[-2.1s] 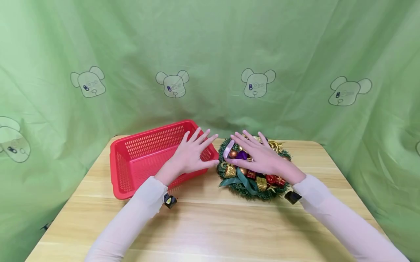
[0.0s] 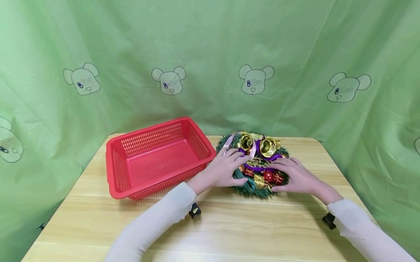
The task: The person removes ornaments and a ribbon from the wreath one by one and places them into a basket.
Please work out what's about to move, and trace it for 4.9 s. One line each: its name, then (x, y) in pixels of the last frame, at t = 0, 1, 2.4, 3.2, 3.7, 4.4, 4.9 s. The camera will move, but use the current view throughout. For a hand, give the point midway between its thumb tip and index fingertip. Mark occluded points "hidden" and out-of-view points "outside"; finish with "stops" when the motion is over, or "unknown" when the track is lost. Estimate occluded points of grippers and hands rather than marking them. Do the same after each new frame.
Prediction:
shiny red ball ornament: (268, 176) (268, 176) (270, 177) (271, 177) (273, 175) (266, 168) (248, 156)
left hand: (259, 168) (278, 172) (280, 173) (282, 174) (283, 173) (276, 165) (259, 153)

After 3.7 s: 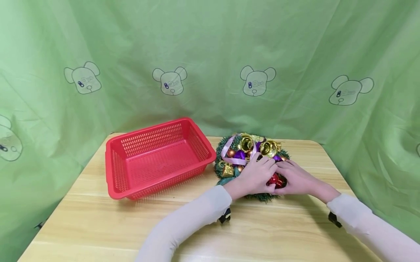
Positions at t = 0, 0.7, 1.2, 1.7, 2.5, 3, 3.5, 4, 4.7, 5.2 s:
shiny red ball ornament: (273, 178) (266, 170) (249, 158) (232, 144) (215, 139) (207, 135) (193, 122) (184, 118) (176, 127) (171, 134)
left hand: (283, 176) (277, 167) (260, 155) (243, 142) (226, 137) (217, 133) (203, 121) (195, 118) (188, 125) (182, 133)

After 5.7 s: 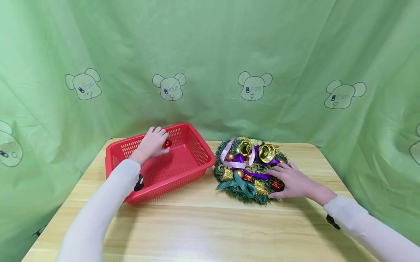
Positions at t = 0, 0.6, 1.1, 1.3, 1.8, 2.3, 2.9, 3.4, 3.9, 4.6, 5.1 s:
shiny red ball ornament: (167, 144) (164, 148) (164, 150) (163, 151) stops
left hand: (179, 143) (178, 147) (177, 149) (177, 150) (175, 151) (176, 151) (176, 150) (176, 149) (175, 148) (183, 139) (186, 130)

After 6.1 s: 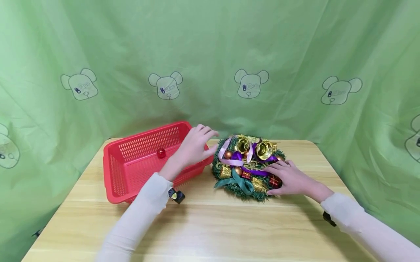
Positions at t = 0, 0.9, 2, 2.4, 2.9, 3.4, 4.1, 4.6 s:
left hand: (229, 141) (252, 165) (251, 170) (250, 170) (249, 170) (250, 169) (252, 166) (250, 165)

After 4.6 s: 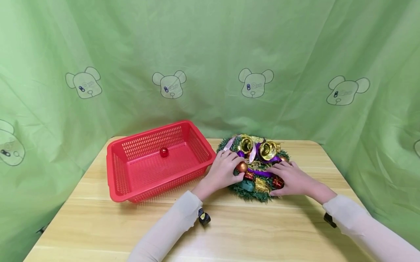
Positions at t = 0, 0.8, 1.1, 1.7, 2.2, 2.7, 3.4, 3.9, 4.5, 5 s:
copper-gold ball ornament: (242, 167) (242, 168) (242, 168) (244, 168) (243, 164) (240, 159) (230, 150) (220, 141) (202, 126) (186, 127)
left hand: (253, 166) (254, 165) (254, 166) (255, 166) (255, 163) (252, 159) (242, 149) (232, 140) (214, 127) (198, 127)

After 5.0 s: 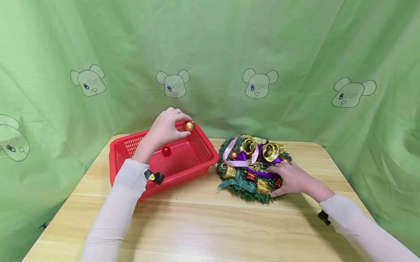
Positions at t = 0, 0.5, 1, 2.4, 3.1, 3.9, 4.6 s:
copper-gold ball ornament: (189, 127) (180, 129) (175, 133) (175, 138) (175, 145) (174, 148) (173, 149)
left hand: (201, 127) (193, 130) (187, 135) (188, 138) (189, 145) (187, 148) (186, 148)

